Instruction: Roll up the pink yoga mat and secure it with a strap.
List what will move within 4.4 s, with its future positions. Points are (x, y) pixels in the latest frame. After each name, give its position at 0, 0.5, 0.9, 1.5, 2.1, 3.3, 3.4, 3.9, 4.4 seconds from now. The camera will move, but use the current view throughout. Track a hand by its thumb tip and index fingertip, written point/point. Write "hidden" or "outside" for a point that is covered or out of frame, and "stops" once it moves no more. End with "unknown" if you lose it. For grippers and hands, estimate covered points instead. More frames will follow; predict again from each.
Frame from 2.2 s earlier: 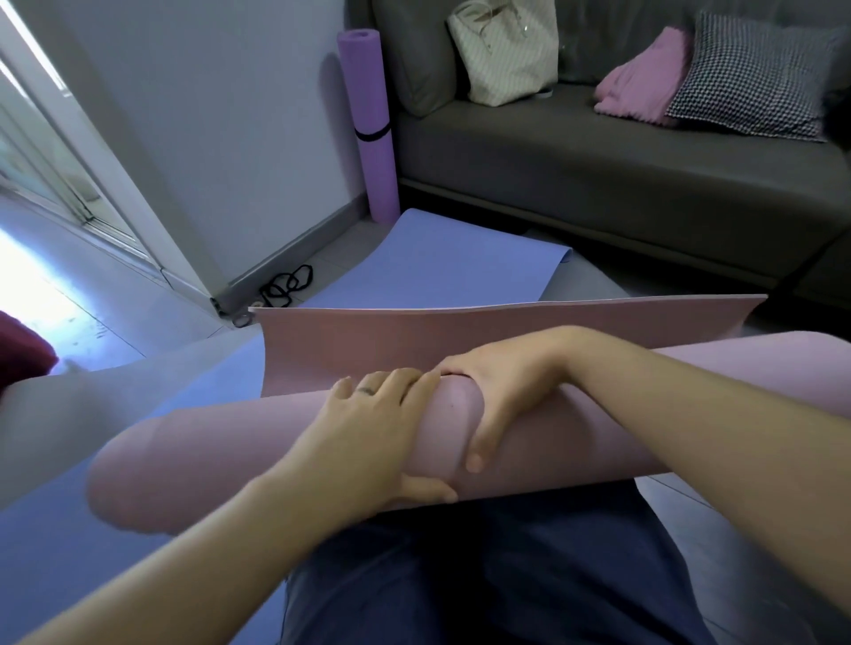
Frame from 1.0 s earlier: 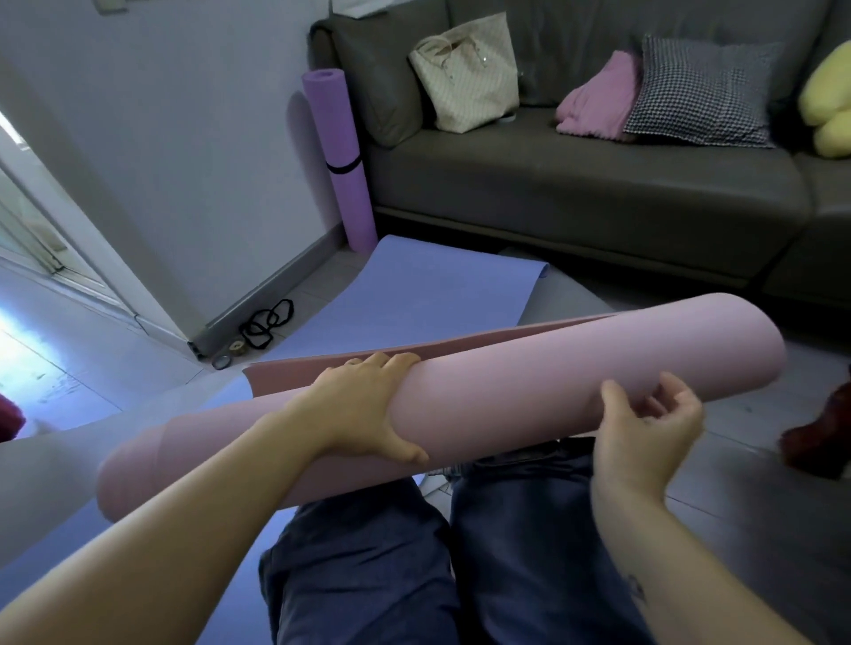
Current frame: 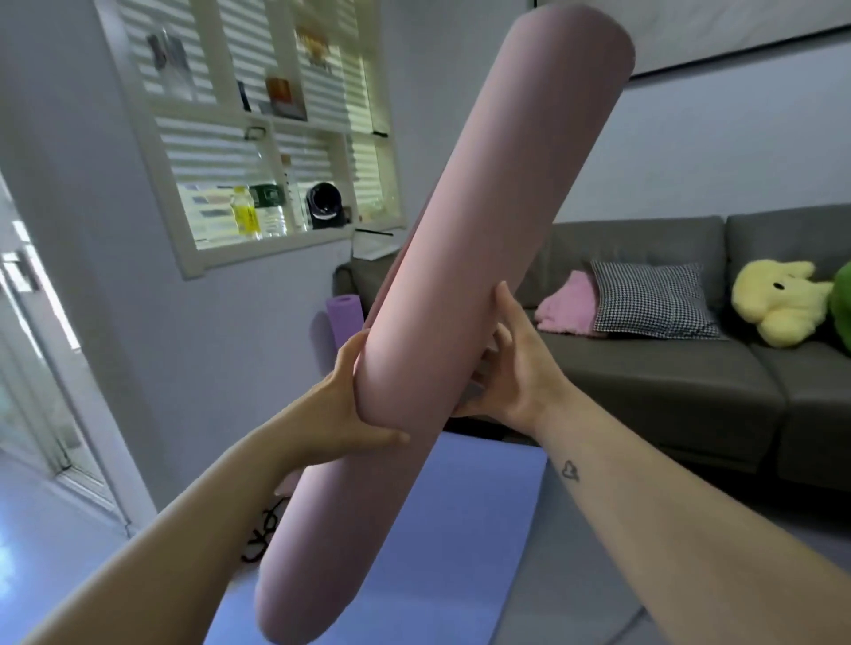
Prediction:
pink yoga mat: (428, 332) (420, 309) (410, 339) (433, 407) (419, 503) (407, 527) (413, 529) (404, 533) (404, 528)
left hand: (411, 426)/(381, 322) (379, 332)/(373, 283) (359, 315)/(346, 286) (386, 351)/(385, 353) (381, 457)/(390, 452) (398, 437)/(389, 471) (399, 447)/(394, 475) (397, 481)/(388, 495) (407, 469)/(390, 488)
right hand: (496, 285)/(450, 316) (475, 270)/(446, 277) (486, 245)/(466, 309) (486, 304)/(457, 368) (452, 417)/(432, 453) (392, 406)/(403, 434) (398, 431)/(414, 436) (408, 459)/(411, 445) (403, 463)/(405, 445)

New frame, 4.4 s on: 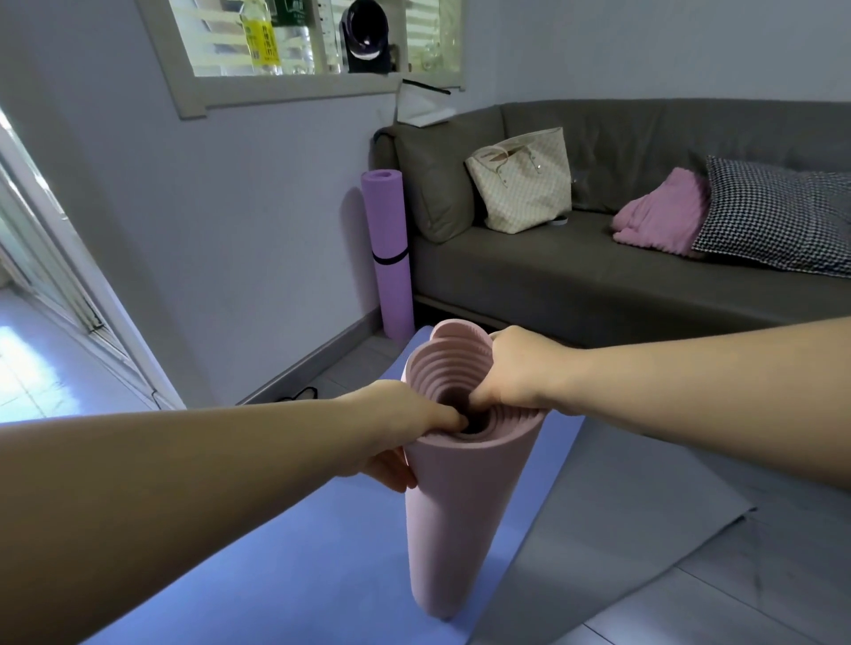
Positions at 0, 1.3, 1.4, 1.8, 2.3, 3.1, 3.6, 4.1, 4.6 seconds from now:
pink yoga mat: (460, 499) (450, 501) (449, 489) (449, 465) (454, 485) (508, 440) (503, 440) (487, 414) (431, 310)
left hand: (473, 423)/(442, 440) (448, 387)/(421, 318) (449, 372)/(432, 307) (446, 340)/(441, 300) (431, 358)/(442, 327) (483, 375)/(499, 288) (477, 385)/(501, 338) (429, 349)/(461, 327) (389, 277)/(419, 258)
right hand: (464, 409)/(466, 380) (445, 403)/(445, 397) (449, 388)/(447, 390) (450, 362)/(443, 371) (523, 357)/(459, 352) (500, 371)/(492, 309) (519, 418)/(517, 356) (491, 376)/(485, 342) (436, 294)/(436, 273)

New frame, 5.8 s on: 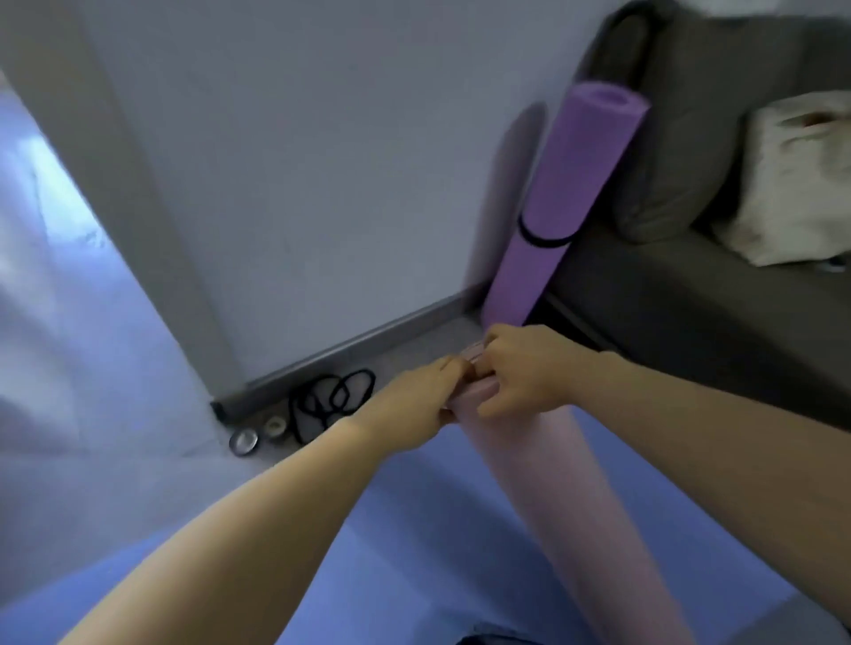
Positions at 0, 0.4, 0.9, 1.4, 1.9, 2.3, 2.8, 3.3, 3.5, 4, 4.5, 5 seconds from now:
pink yoga mat: (565, 499) (490, 472) (455, 470) (459, 479) (569, 441) (615, 422) outside outside outside outside outside outside
black elastic strap: (308, 410) (308, 410) (308, 410) (309, 410) (469, 287) (698, 182) (844, 424) (799, 583) (823, 592) (760, 605) (632, 615) outside
left hand: (458, 409)/(463, 380) (390, 422)/(393, 394) (328, 464)/(319, 447) (325, 441)/(325, 429) (492, 377)/(502, 334) (644, 380)/(597, 297) outside/(656, 583) outside outside outside/(703, 603) outside/(470, 623) (557, 379)/(523, 460)
right hand: (466, 405)/(467, 390) (401, 411)/(416, 408) (380, 420)/(397, 408) (378, 436)/(390, 427) (493, 375)/(492, 373) (647, 370)/(611, 314) outside outside/(832, 538) outside/(840, 525) outside/(724, 591) outside/(771, 584) outside

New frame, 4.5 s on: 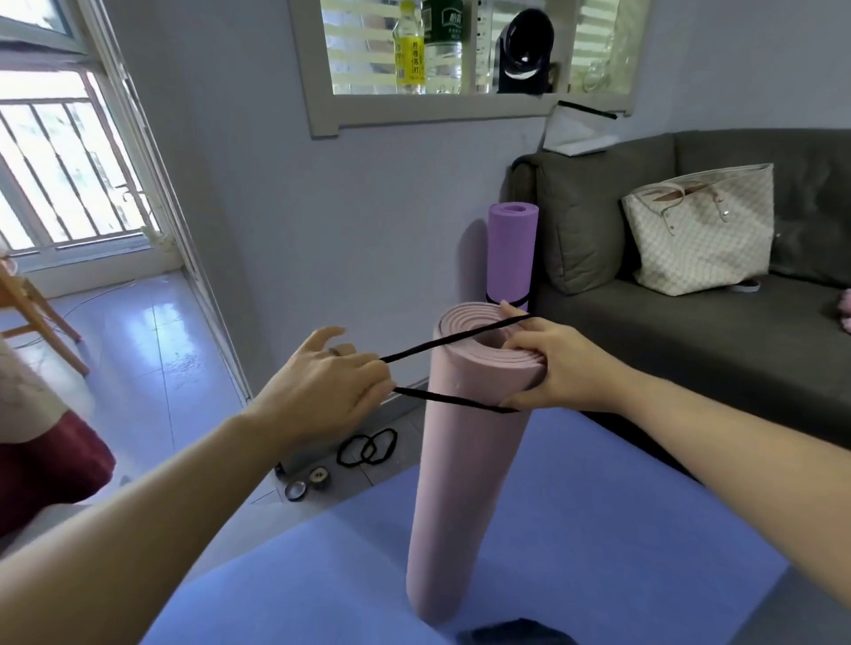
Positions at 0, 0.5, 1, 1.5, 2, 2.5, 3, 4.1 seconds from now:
pink yoga mat: (463, 472) (437, 486) (445, 483) (447, 484) (437, 493) (428, 477) (431, 476) (459, 464)
black elastic strap: (449, 396) (425, 438) (451, 448) (448, 466) (436, 534) (432, 524) (434, 525) (450, 513)
left hand: (394, 372)/(374, 385) (398, 304)/(414, 359) (406, 329)/(425, 367) (377, 377)/(413, 442) (397, 439)/(411, 467) (385, 468)/(386, 487) (388, 488)/(393, 493) (405, 397)/(426, 322)
right hand: (499, 408)/(496, 369) (450, 441)/(442, 391) (470, 282)/(454, 333) (518, 354)/(483, 373) (491, 426)/(457, 435) (477, 445)/(466, 459) (476, 487)/(466, 490) (495, 493)/(490, 483)

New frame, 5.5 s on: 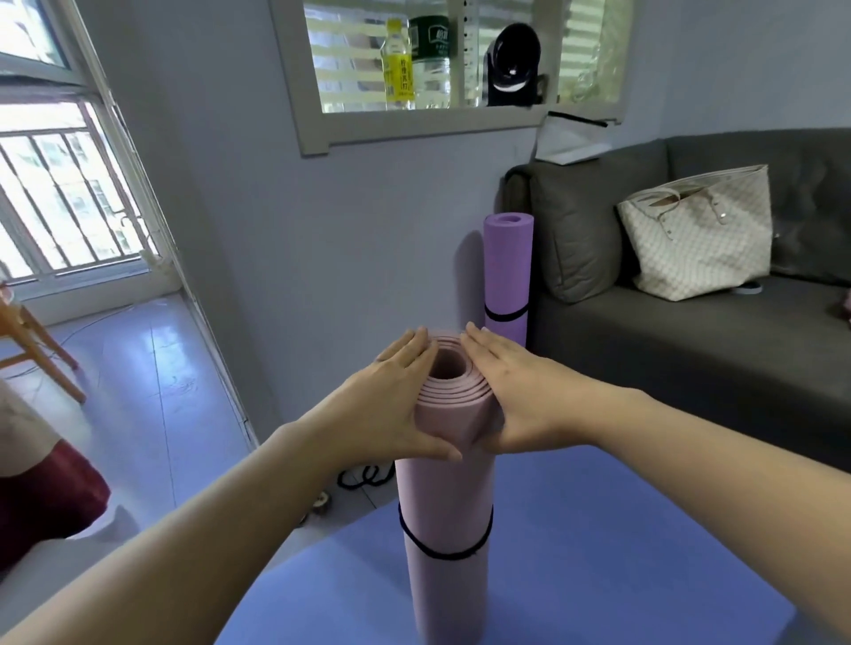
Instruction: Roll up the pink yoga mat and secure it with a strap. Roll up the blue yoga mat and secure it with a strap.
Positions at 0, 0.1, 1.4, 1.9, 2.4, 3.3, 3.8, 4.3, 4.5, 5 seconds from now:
pink yoga mat: (447, 512) (443, 509) (473, 345) (476, 333) (476, 330) (474, 330) (474, 318) stops
black elastic strap: (447, 555) (444, 549) (472, 350) (475, 334) (474, 327) stops
left hand: (462, 455)/(444, 329) (459, 440)/(440, 328) (471, 277)/(475, 244) (467, 260)/(474, 229) (466, 265)/(472, 226) (461, 273)/(467, 242) (468, 291)/(470, 269) (444, 405)/(452, 391) (526, 487)/(536, 471) outside/(587, 601)
right hand: (464, 443)/(453, 326) (450, 437)/(447, 322) (494, 270)/(482, 247) (495, 252)/(484, 234) (494, 257)/(480, 224) (475, 243)/(474, 230) (484, 271)/(481, 259) (522, 435)/(523, 431) (590, 500)/(595, 497) outside

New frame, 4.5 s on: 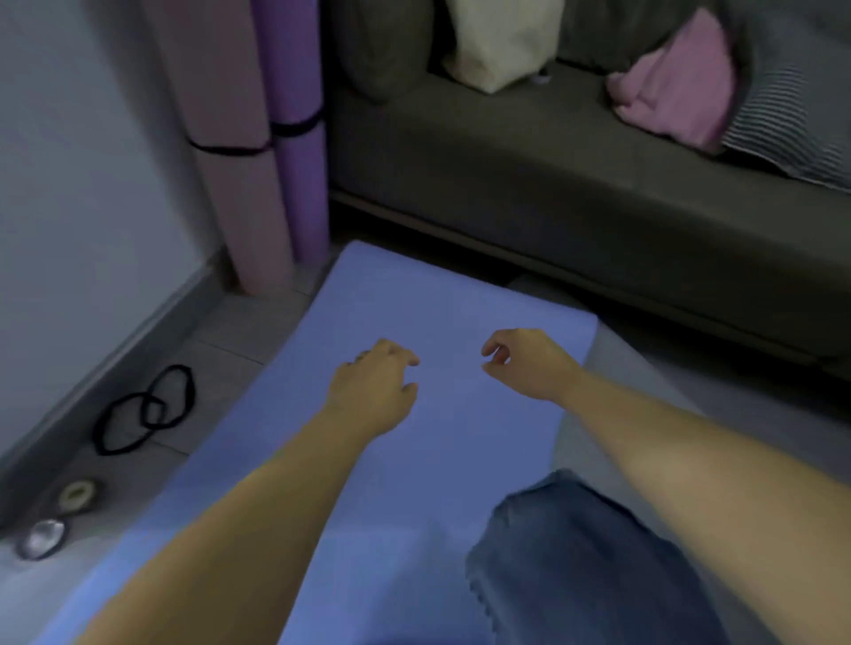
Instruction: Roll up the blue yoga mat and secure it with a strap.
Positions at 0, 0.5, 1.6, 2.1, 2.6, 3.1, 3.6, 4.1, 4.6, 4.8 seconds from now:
blue yoga mat: (399, 492) (399, 492) (446, 469) (517, 500) (725, 549) hidden hidden hidden hidden hidden
left hand: (414, 378)/(414, 350) (481, 474)/(456, 427) (508, 484)/(452, 431) (509, 439)/(494, 387) (602, 403)/(633, 329) unknown
right hand: (484, 362)/(483, 353) (558, 452)/(569, 428) (551, 407)/(547, 401) (586, 390)/(573, 401) (747, 374)/(778, 428) unknown

